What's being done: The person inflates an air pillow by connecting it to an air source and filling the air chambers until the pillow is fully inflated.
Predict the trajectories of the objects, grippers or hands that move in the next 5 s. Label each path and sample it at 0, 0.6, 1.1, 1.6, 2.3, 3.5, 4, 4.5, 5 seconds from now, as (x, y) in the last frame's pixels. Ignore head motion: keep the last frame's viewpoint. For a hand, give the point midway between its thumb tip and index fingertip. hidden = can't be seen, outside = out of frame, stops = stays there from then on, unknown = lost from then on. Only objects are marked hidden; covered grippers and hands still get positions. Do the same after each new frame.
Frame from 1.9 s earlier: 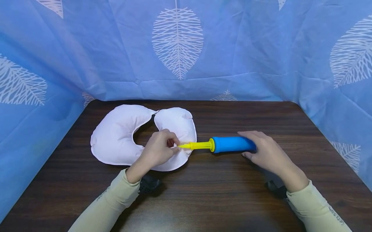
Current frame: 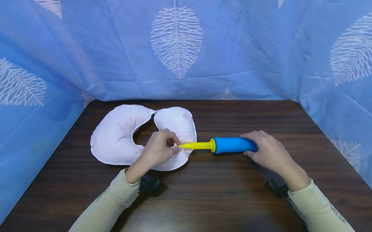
blue and yellow hand pump: (225, 145) (225, 145) (238, 142) (231, 144) (224, 146) (253, 142) (244, 143) (224, 146) (225, 146)
right hand: (247, 144) (248, 144) (266, 140) (256, 142) (246, 145) (282, 139) (270, 141) (246, 145) (248, 146)

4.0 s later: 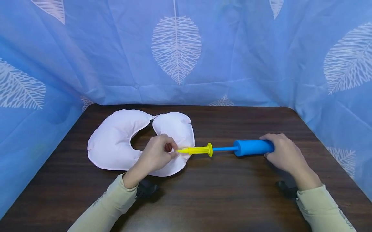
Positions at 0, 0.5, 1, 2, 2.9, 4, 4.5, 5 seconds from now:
blue and yellow hand pump: (241, 148) (222, 151) (223, 151) (250, 148) (222, 151) (249, 149) (232, 149) (222, 152)
right hand: (267, 146) (244, 150) (245, 151) (280, 145) (244, 151) (278, 146) (257, 148) (243, 151)

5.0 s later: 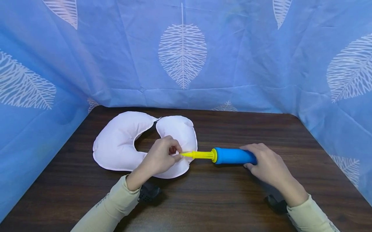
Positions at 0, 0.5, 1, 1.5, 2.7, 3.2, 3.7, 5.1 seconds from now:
blue and yellow hand pump: (226, 156) (241, 153) (254, 153) (236, 153) (242, 154) (250, 154) (224, 155) (240, 153)
right hand: (246, 156) (269, 153) (283, 151) (261, 152) (270, 153) (277, 152) (247, 155) (266, 152)

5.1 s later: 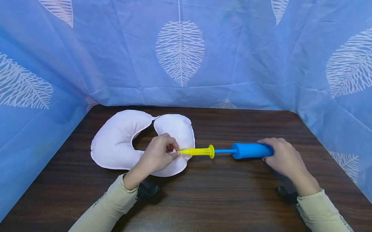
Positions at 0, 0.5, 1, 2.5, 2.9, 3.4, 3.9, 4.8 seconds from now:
blue and yellow hand pump: (239, 151) (223, 153) (228, 152) (223, 153) (226, 153) (249, 150) (253, 150) (224, 153)
right hand: (265, 150) (243, 152) (253, 151) (242, 154) (250, 153) (275, 148) (280, 149) (244, 153)

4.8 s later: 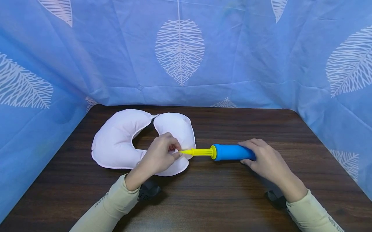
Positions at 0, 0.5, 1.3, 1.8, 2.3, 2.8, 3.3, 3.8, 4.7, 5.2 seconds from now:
blue and yellow hand pump: (224, 152) (238, 150) (253, 150) (225, 152) (226, 153) (245, 150) (249, 150) (235, 152) (232, 152) (226, 153)
right hand: (244, 152) (262, 149) (279, 148) (247, 152) (248, 152) (271, 148) (277, 148) (258, 150) (256, 150) (246, 153)

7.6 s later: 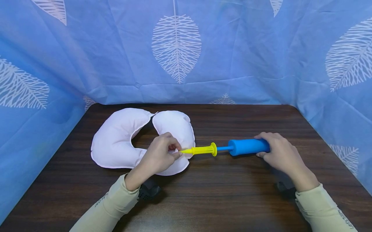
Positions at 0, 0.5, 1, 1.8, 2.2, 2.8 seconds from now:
blue and yellow hand pump: (236, 148) (249, 146) (227, 150) (230, 149) (247, 146) (241, 147)
right hand: (260, 146) (275, 144) (249, 148) (254, 147) (272, 144) (265, 145)

